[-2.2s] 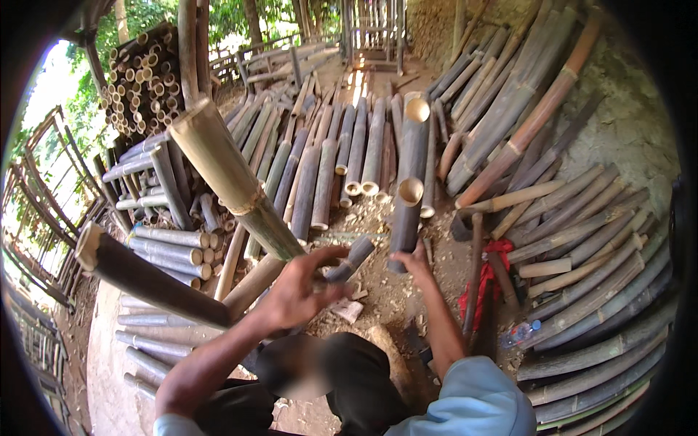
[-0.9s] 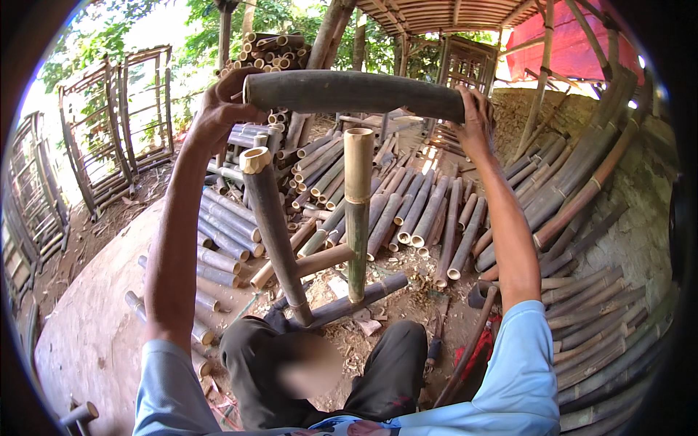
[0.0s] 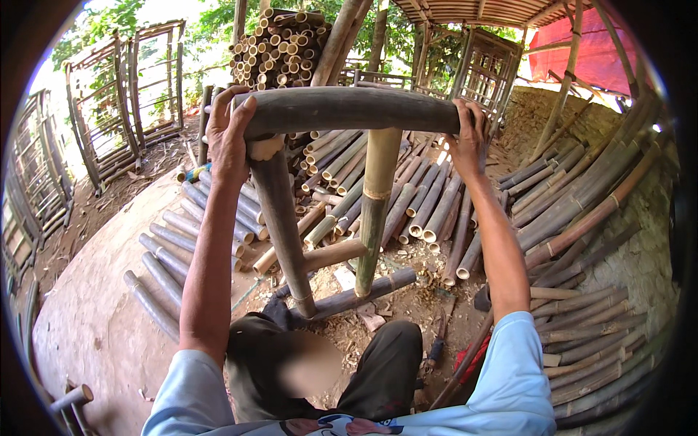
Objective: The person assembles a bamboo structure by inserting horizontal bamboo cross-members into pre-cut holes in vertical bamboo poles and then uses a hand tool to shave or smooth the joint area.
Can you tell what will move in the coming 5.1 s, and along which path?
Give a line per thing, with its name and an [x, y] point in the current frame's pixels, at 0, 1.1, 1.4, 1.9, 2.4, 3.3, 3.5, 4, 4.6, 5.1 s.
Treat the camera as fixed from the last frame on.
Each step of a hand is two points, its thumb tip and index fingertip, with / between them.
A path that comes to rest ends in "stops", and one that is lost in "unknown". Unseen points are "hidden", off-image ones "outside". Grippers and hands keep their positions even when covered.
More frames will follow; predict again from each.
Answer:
left hand: [250, 100]/[246, 89] [187, 160]/[206, 151] [246, 160]/[265, 160] [242, 156]/[254, 155] [254, 135]/[258, 133] [256, 28]/[253, 26] [179, 80]/[194, 81] [242, 94]/[256, 94] [299, 65]/[285, 77] [256, 98]/[252, 115]
right hand: [449, 134]/[454, 100] [359, 76]/[374, 92] [356, 77]/[372, 88] [355, 77]/[369, 87] [364, 76]/[374, 83] [362, 76]/[372, 83] [356, 77]/[366, 82] [353, 76]/[368, 80] [351, 75]/[366, 83] [375, 32]/[377, 52]

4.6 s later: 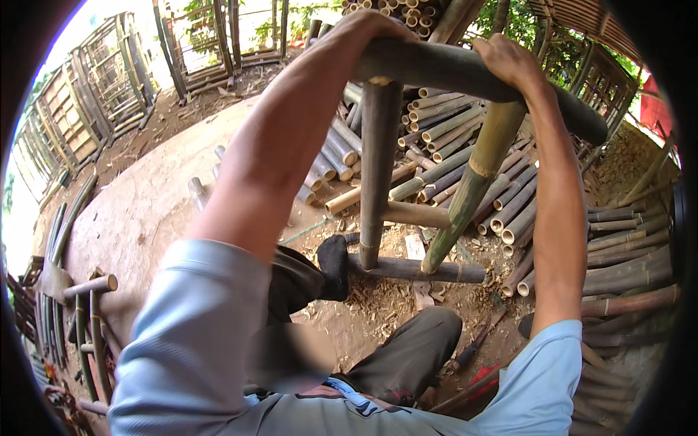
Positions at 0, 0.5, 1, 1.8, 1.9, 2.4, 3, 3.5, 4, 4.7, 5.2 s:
dark bamboo pole with cut holes: [474, 74] [471, 78] [462, 80] [488, 74] [483, 73] [477, 75] [462, 72] [455, 73] [460, 73] [464, 75] [469, 76]
pale bamboo mallet: hidden hidden [423, 373] [515, 289] [520, 269] [528, 65] [418, 31] [400, 31] [390, 29] [422, 33] [550, 36]
left hand: [425, 10]/[407, 19] [373, 29]/[364, 47] [370, 43]/[362, 43] [378, 41]/[376, 39] [383, 41]/[379, 39] [381, 38]/[373, 52] [377, 41]/[375, 57] [376, 42]/[373, 57] [377, 43]/[376, 57] [379, 41]/[376, 57] [447, 94]/[440, 58]
right hand: [481, 38]/[494, 52] [515, 0]/[513, 23] [554, 115]/[547, 114] [473, 348]/[509, 323] [488, 336]/[529, 301] [533, 79]/[535, 59] [428, 40]/[421, 20] [402, 37]/[396, 16] [398, 41]/[394, 22] [427, 36]/[418, 16] [520, 3]/outside

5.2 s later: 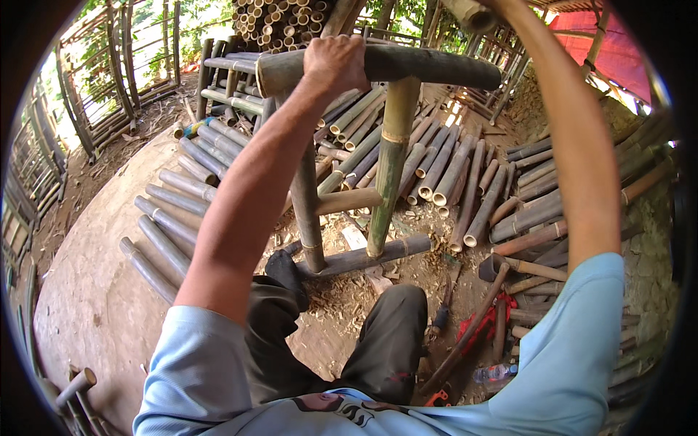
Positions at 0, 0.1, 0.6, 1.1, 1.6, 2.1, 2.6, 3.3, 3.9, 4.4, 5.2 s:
dark bamboo pole with cut holes: [382, 63] [387, 65] [387, 62] [402, 62] [389, 64] [391, 68] [391, 75] [485, 66] [474, 192] [454, 224] [434, 216]
bamboo frame with green and dark rails: [348, 201] [348, 201] [348, 201] [348, 201] [348, 201] [348, 201] [348, 201] [388, 177] [363, 183] [364, 207] [358, 231]
pale bamboo mallet: [464, 11] [434, 42] [426, 40] [440, 41] [428, 40] [469, 36] [507, 130] hidden hidden hidden hidden
left hand: [362, 85]/[350, 52] [364, 85]/[356, 56] [360, 79]/[355, 49] [372, 80]/[369, 50] [361, 82]/[357, 55] [362, 85]/[360, 55] [373, 70]/[354, 46] [363, 159]/[346, 147] [369, 162]/[370, 143] [382, 162]/[379, 119] [106, 216]/[107, 199]
right hand: outside [433, 48]/[424, 27] [426, 47]/[426, 22] [439, 51]/[422, 28] [434, 46]/[418, 20] [446, 34]/[441, 18] [506, 182]/[525, 142] [404, 385]/[414, 376] [394, 394]/[401, 385] [459, 282]/[467, 275] [515, 248]/[515, 240]

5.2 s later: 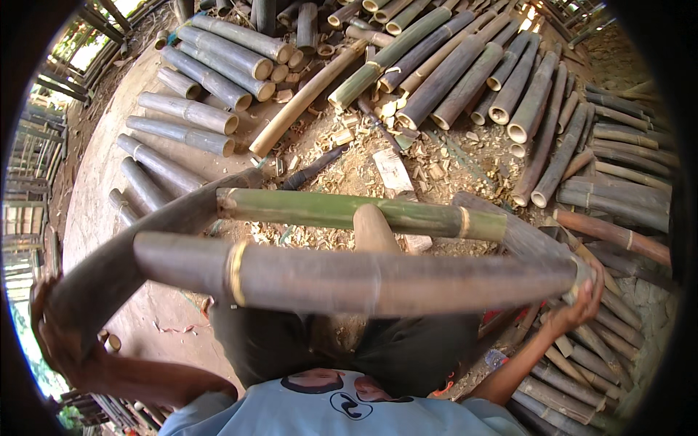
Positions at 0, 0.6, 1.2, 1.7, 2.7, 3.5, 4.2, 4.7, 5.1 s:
dark bamboo pole with cut holes: [521, 240] [570, 282] [522, 211] [526, 205] [516, 174] [522, 239] [531, 248] [528, 249] [527, 242]
bamboo frame with green and dark rails: [373, 234] [338, 215] [391, 148] [392, 141] [357, 103] [385, 150] [373, 167] [374, 165] [375, 161]
curved knife with black-wrapped wooden handle: [443, 332] [443, 332] [443, 332] [443, 332] [443, 332] [523, 333] [165, 160] [158, 154] [154, 139]
left hand: [40, 331]/[35, 281] [64, 222]/[53, 198] [73, 104]/[79, 76] [108, 52]/[70, 69] [111, 20]/[119, 3] [133, 49]/[110, 14] [104, 116]/[91, 61] [109, 102]/[92, 64] [139, 69]/[98, 57]
right hand: [589, 283]/[592, 261] [584, 245]/[584, 230] [584, 142]/[578, 144] [581, 135]/[575, 136] [490, 270]/[491, 271] [560, 274]/[546, 243] [153, 119]/[154, 151] [157, 114]/[153, 151] [176, 97]/[154, 129]

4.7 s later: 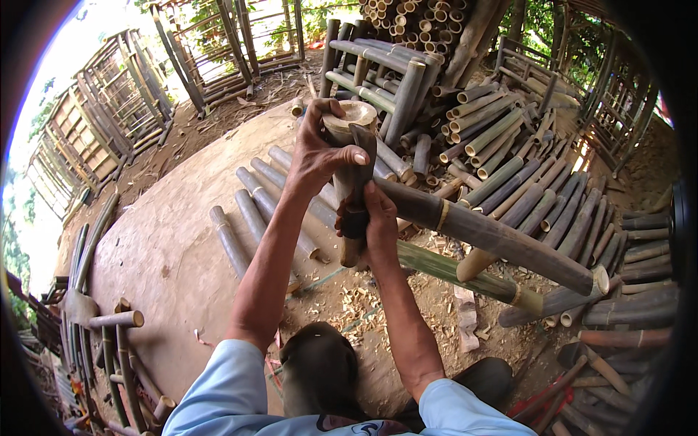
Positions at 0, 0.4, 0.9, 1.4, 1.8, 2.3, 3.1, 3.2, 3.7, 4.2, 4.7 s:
dark bamboo pole with cut holes: [551, 303] [550, 304] [554, 308] [554, 311] [555, 309] [553, 313] [564, 292] [565, 289] [561, 288] stops
curved knife with black-wrapped wooden handle: [356, 205] [360, 195] [371, 211] [362, 203] [372, 215] [373, 213] [400, 152] [402, 151] [403, 152] [401, 146] [397, 151]
left hand: [371, 157]/[339, 113] [386, 151]/[341, 112] [378, 169]/[338, 108] [388, 159]/[337, 114] [378, 169]/[335, 113] [381, 167]/[340, 117] [395, 156]/[336, 100] [398, 154]/[337, 99] [399, 157]/[339, 100] [395, 152]/[334, 102] [398, 159]/[334, 110]
right hand: [372, 182]/[351, 201] [389, 180]/[358, 188] [381, 181]/[361, 207] [383, 179]/[357, 198] [382, 184]/[362, 208] [388, 186]/[370, 209] [400, 149]/[399, 163] [401, 148]/[400, 161] [402, 152]/[397, 157] [399, 148]/[389, 151] [398, 151]/[389, 154]

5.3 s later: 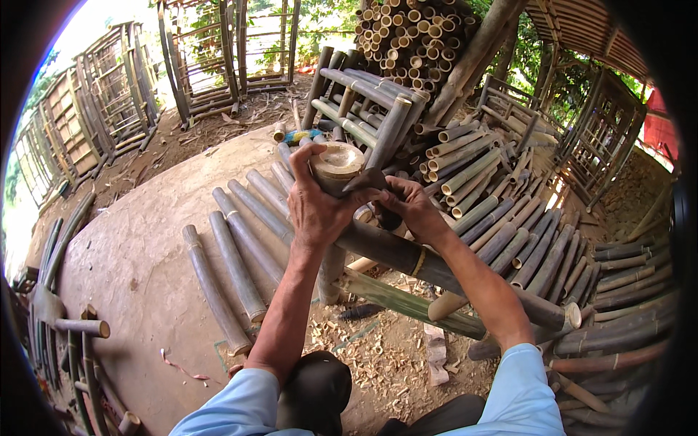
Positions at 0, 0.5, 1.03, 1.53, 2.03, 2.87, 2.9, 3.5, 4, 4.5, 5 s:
dark bamboo pole with cut holes: [534, 332] [535, 335] [534, 338] [540, 340] [533, 346] [533, 359] [532, 361] [496, 413] [486, 410] [494, 405] [492, 414]
bamboo frame with green and dark rails: [447, 302] [447, 305] [447, 306] [449, 309] [450, 309] [446, 318] [444, 320] [415, 363] [411, 359] [424, 356] [416, 364]
curved knife with black-wrapped wooden handle: [382, 194] [380, 195] [375, 200] [379, 196] [371, 200] [463, 199] [467, 208] [330, 368] [320, 378] [352, 346] [327, 383]
left hand: [376, 194]/[319, 148] [375, 199]/[313, 153] [373, 202]/[319, 151] [372, 198]/[316, 153] [367, 209]/[314, 153] [352, 177]/[311, 155] [347, 174]/[309, 155] [311, 322]/[289, 188] [314, 302]/[314, 203] [335, 283]/[317, 213] [308, 313]/[304, 214]
right hand: [380, 193]/[373, 196] [375, 194]/[370, 197] [373, 198]/[368, 205] [375, 196]/[370, 201] [366, 201]/[362, 206] [473, 163]/[462, 177] [480, 168]/[469, 183] [325, 330]/[317, 331] [316, 327]/[305, 335] [361, 296]/[351, 309] [320, 334]/[313, 347]

